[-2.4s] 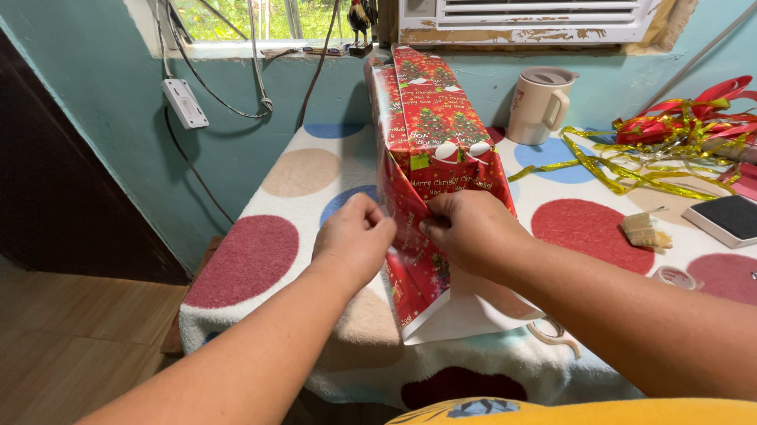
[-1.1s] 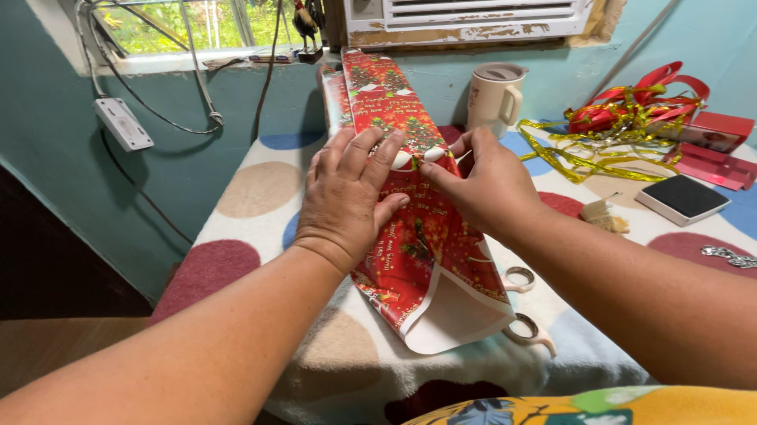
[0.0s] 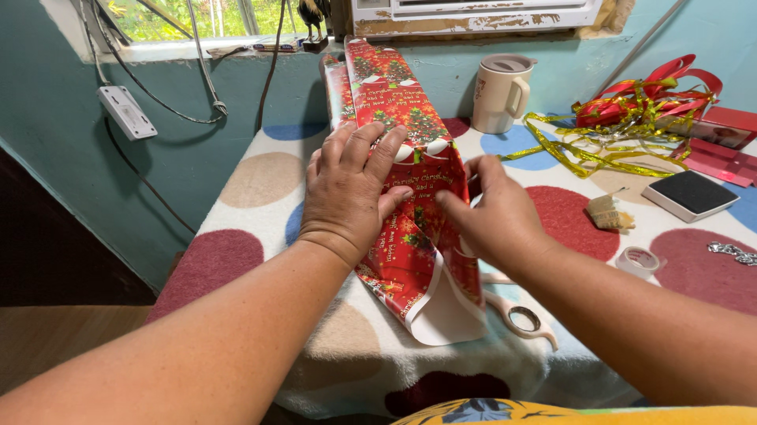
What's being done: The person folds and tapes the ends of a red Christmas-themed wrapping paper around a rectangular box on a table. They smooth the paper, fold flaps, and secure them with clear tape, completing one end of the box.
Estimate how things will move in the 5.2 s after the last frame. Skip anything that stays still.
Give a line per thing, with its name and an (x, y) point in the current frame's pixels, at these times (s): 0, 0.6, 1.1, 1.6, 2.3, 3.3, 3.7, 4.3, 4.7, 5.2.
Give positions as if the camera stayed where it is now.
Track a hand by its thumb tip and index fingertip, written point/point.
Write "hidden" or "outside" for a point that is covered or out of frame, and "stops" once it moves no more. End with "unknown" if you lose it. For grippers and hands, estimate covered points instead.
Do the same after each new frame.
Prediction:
box in red Christmas wrapping paper: (408, 159) (407, 156) (403, 155) (405, 155) (402, 150) (412, 148) (402, 146) (395, 143) (403, 150) (403, 151)
left hand: (410, 199)/(401, 130) (416, 197)/(401, 130) (414, 206)/(394, 122) (391, 219)/(401, 130) (395, 203)/(395, 132) (410, 212)/(396, 134) (410, 210)/(390, 134) (415, 213)/(392, 133) (410, 215)/(390, 136) (404, 227)/(396, 133)
right hand: (437, 194)/(464, 172) (417, 245)/(416, 223) (433, 245)/(424, 210) (446, 239)/(434, 197) (431, 237)/(426, 216) (462, 194)/(487, 159) (440, 210)/(456, 201) (424, 227)/(448, 212) (449, 244)/(458, 198) (398, 313)/(400, 260)

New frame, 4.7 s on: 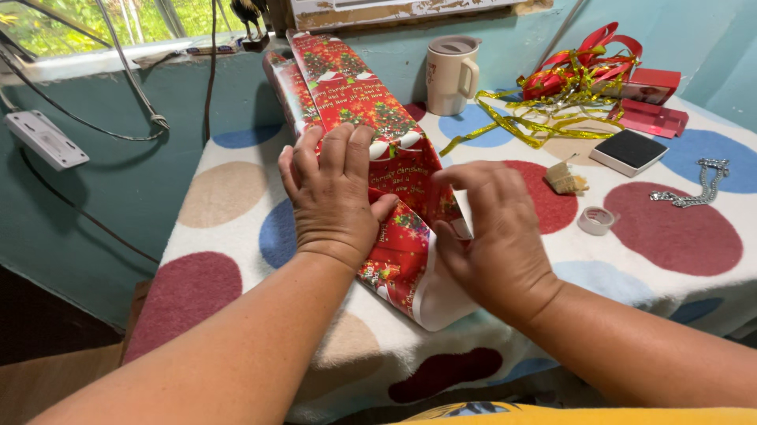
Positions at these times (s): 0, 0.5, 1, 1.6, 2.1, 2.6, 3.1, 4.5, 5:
box in red Christmas wrapping paper: (381, 142) (379, 143) (362, 145) (358, 142) (368, 140) (363, 163) (344, 173) (345, 164) (337, 160)
scissors with pale pink handles: (503, 281) (503, 281) (503, 281) (503, 281) (503, 281) (503, 281) (503, 281) (489, 273) (510, 200)
left hand: (393, 204)/(365, 129) (389, 217)/(372, 125) (384, 246)/(387, 204) (365, 220)/(384, 184) (382, 179)/(286, 137) (402, 197)/(278, 174) (412, 202)/(280, 216) (402, 176)/(292, 225) (400, 173)/(297, 225)
right hand: (440, 228)/(444, 182) (398, 301)/(391, 250) (407, 298)/(393, 266) (430, 181)/(455, 127) (412, 189)/(395, 145) (449, 193)/(394, 153) (466, 222)/(427, 200) (519, 243)/(521, 230) (557, 165)/(569, 119)

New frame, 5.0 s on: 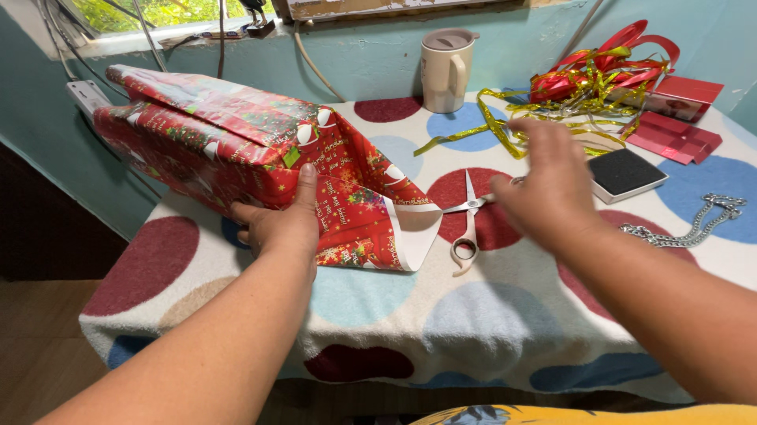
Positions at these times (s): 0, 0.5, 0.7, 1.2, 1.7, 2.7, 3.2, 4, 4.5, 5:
box in red Christmas wrapping paper: (260, 153) (268, 155) (257, 154) (243, 155) (223, 136) (212, 143) (215, 142) (202, 145) stops
left hand: (317, 172)/(227, 208) (325, 201)/(274, 227) (317, 195)/(230, 193) (313, 183)/(316, 109) (307, 174)/(346, 94) (303, 175)/(354, 103) (289, 183)/(342, 105) (277, 179)/(309, 147) (274, 173)/(304, 151) (276, 171)/(307, 115)
right hand: (497, 180)/(513, 132) (397, 265)/(412, 262) (402, 251)/(414, 251) (395, 216)/(403, 199) (335, 247)/(336, 227) (296, 254)/(327, 232) (314, 248)/(352, 220) (291, 262)/(297, 245) (297, 257)/(311, 222) (293, 250)/(309, 211)

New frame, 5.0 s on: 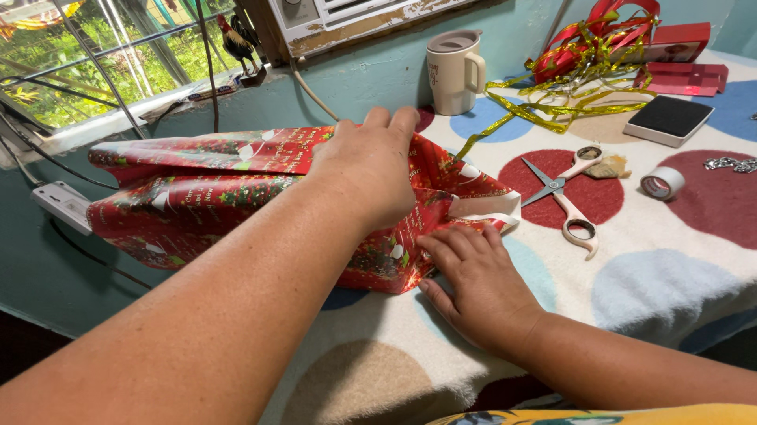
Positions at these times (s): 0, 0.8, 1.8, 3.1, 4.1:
left hand: (394, 194)/(407, 121) (421, 193)/(385, 72) (403, 189)/(407, 87) (418, 196)/(409, 97) (412, 194)/(408, 96)
right hand: (421, 284)/(420, 235) (426, 195)/(449, 133) (450, 196)/(462, 179) (429, 190)/(443, 173) (471, 213)/(468, 197)

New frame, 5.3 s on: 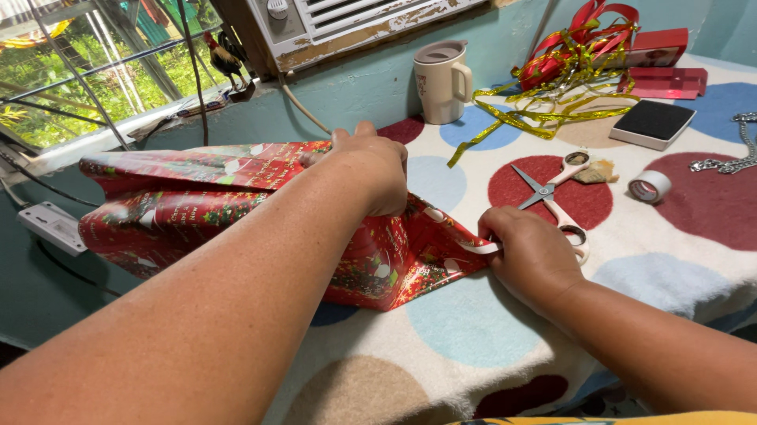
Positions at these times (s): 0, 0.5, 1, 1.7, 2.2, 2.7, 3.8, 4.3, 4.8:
left hand: (384, 214)/(402, 173) (387, 212)/(409, 182) (391, 212)/(412, 176) (391, 217)/(411, 179) (389, 217)/(404, 157) (372, 210)/(385, 167) (378, 203)/(383, 136) (402, 208)/(401, 181) (425, 221)/(426, 204)
right hand: (489, 253)/(485, 238) (402, 251)/(415, 217) (402, 226)/(404, 227) (421, 232)/(424, 171) (445, 250)/(424, 214) (484, 242)/(477, 233) (447, 255)/(450, 222) (458, 263)/(472, 238) (471, 253)/(473, 226)

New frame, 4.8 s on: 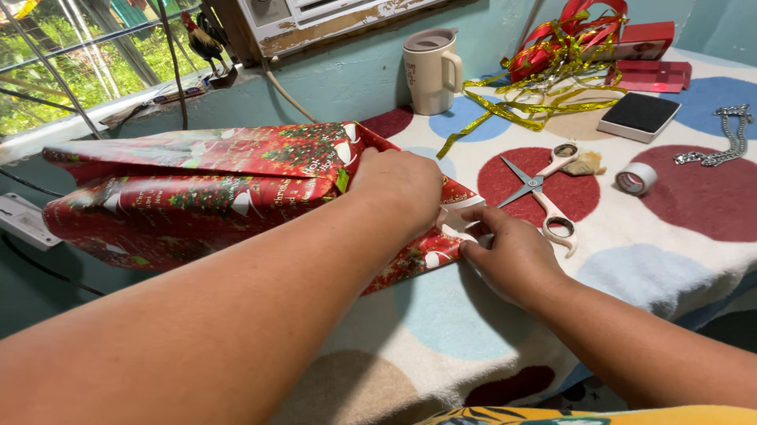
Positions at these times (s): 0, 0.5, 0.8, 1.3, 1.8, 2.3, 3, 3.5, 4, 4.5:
left hand: (419, 213)/(420, 195) (433, 227)/(429, 205) (422, 235)/(424, 222) (446, 247)/(441, 239) (414, 216)/(414, 206) (420, 196)/(431, 182) (428, 221)/(446, 217) (443, 218)/(465, 199) (447, 208)/(455, 178) (430, 206)/(451, 189)
right hand: (464, 245)/(467, 219) (476, 246)/(474, 230) (474, 245)/(474, 225) (473, 239)/(474, 229) (481, 231)/(476, 235) (475, 235)/(476, 236) (469, 243)/(464, 224) (473, 237)/(469, 221) (458, 236)/(457, 202) (453, 213)/(446, 217)

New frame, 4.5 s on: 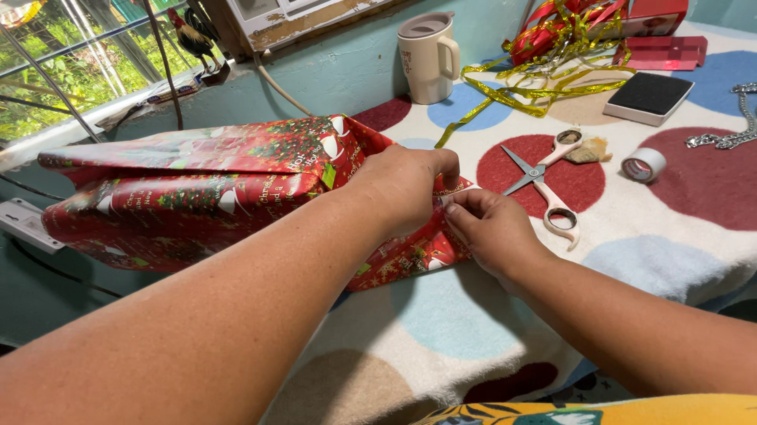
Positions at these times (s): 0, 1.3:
right hand: (448, 206)/(441, 211) (434, 220)/(438, 214)

